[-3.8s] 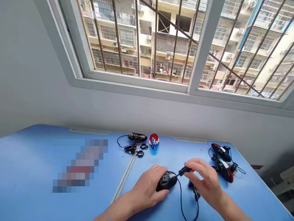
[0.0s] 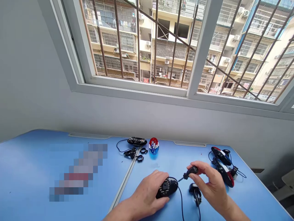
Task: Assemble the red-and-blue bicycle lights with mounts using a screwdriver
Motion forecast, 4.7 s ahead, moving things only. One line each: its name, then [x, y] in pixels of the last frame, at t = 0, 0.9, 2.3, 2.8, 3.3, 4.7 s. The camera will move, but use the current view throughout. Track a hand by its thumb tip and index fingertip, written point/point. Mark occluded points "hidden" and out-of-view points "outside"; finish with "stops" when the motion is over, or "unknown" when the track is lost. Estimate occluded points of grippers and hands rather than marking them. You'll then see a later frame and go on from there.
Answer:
black-handled screwdriver: [187, 174] [184, 176] stops
left hand: [163, 199]/[169, 186] [162, 195]/[169, 183] [163, 194]/[171, 178] stops
right hand: [193, 173]/[191, 165] [189, 176]/[185, 169] [191, 174]/[185, 166] [189, 174]/[186, 170] [188, 176]/[181, 167] [190, 175]/[185, 166]

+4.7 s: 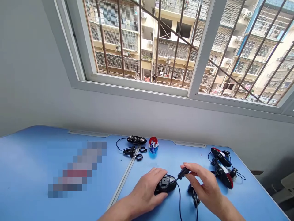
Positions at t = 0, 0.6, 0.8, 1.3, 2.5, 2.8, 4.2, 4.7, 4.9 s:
right hand: [189, 176]/[185, 166] [191, 177]/[183, 170] [191, 178]/[183, 170] [189, 178]/[181, 172] [190, 173]/[187, 164] [190, 174]/[185, 167] stops

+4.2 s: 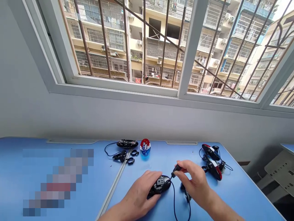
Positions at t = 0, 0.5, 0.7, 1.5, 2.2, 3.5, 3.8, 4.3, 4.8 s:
black-handled screwdriver: [175, 171] [176, 172] [176, 173] [175, 173] [176, 173] [175, 173] [179, 169] [180, 166] [174, 176]
left hand: [154, 194]/[165, 178] [154, 194]/[163, 178] [154, 195]/[164, 178] [154, 194]/[165, 178] [154, 195]/[164, 180] [154, 195]/[166, 177] [153, 196]/[165, 177] [151, 199]/[159, 185] [160, 201]/[165, 185]
right hand: [178, 171]/[176, 164] [181, 173]/[176, 165] [181, 174]/[174, 165] [175, 176]/[172, 171] [177, 176]/[171, 166] [175, 174]/[172, 172] [181, 166]/[180, 160] [185, 164]/[183, 158] [179, 177]/[177, 169]

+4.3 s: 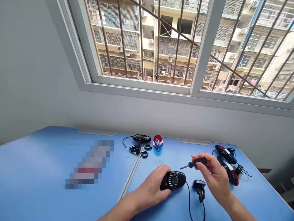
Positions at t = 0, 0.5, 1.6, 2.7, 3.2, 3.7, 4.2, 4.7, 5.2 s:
black bicycle light with wired switch: [174, 180] [176, 182] [174, 184] [175, 186] [174, 183] [173, 182] [172, 181] [174, 174] [172, 174]
black-handled screwdriver: [194, 164] [188, 173] [171, 177] [169, 178] [169, 175] [172, 172] [175, 169] [202, 152] [212, 161]
left hand: [163, 191]/[172, 179] [173, 194]/[177, 180] [172, 192]/[174, 191] [171, 193]/[173, 193] [172, 191]/[177, 189] [171, 191]/[177, 188] [169, 190]/[177, 185] [165, 186]/[174, 166] [165, 180]/[173, 165]
right hand: [199, 163]/[197, 157] [193, 175]/[191, 167] [171, 178]/[165, 173] [171, 178]/[164, 174] [169, 176]/[167, 173] [172, 172]/[173, 175] [174, 170]/[176, 172] [210, 152]/[212, 148] [220, 160]/[220, 160]

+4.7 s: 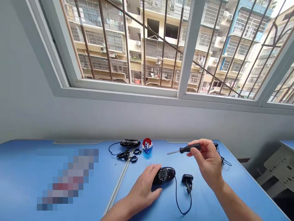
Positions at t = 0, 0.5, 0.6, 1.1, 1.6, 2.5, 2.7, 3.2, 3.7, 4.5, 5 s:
black bicycle light with wired switch: [164, 176] [162, 175] [161, 174] [158, 170] [157, 172] [160, 178] [160, 181] [161, 181] [161, 182] [163, 181] [161, 179]
black-handled screwdriver: [186, 149] [197, 157] [197, 158] [197, 169] [197, 176] hidden hidden hidden hidden hidden hidden
black ring mount clamp: [133, 159] [133, 159] [133, 159] [133, 159] [133, 159] [133, 159] [133, 159] [133, 159] [134, 165] [136, 155] [161, 160]
left hand: [155, 188]/[163, 167] [156, 182]/[162, 167] [156, 181]/[161, 169] [153, 177]/[157, 164] [155, 180]/[158, 166] [158, 190]/[160, 180] [158, 190]/[162, 175] [160, 192]/[165, 167] [162, 192]/[166, 168] [162, 195]/[162, 178] [157, 189]/[162, 176]
right hand: [193, 149]/[195, 145] [204, 156]/[204, 156] [203, 157]/[203, 157] [200, 171]/[199, 170] [201, 180]/[199, 177] [182, 168]/[179, 163] [154, 166]/[150, 164] [133, 163]/[135, 161] [137, 167]/[137, 164] [139, 159]/[132, 154] [159, 162]/[158, 159]

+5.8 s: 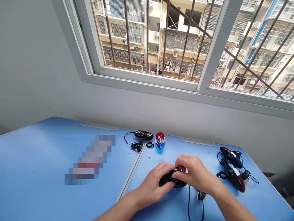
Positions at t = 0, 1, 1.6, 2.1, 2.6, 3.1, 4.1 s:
black ring mount clamp: [174, 173] [170, 175] [169, 176] [168, 178] [168, 179] [168, 179] [166, 174]
small screw: [149, 157] [149, 157] [149, 157] [149, 157] hidden hidden [180, 172]
left hand: [171, 185]/[180, 175] [175, 181]/[180, 176] [175, 180]/[180, 177] [173, 183]/[176, 179] [174, 184]/[177, 181] [174, 184]/[177, 181] [173, 174]/[176, 175]
right hand: [176, 174]/[177, 174] [177, 176]/[177, 178] [176, 181]/[175, 178] [158, 156]/[155, 159] [156, 159]/[154, 162] [156, 157]/[153, 160] [183, 172]/[181, 176]

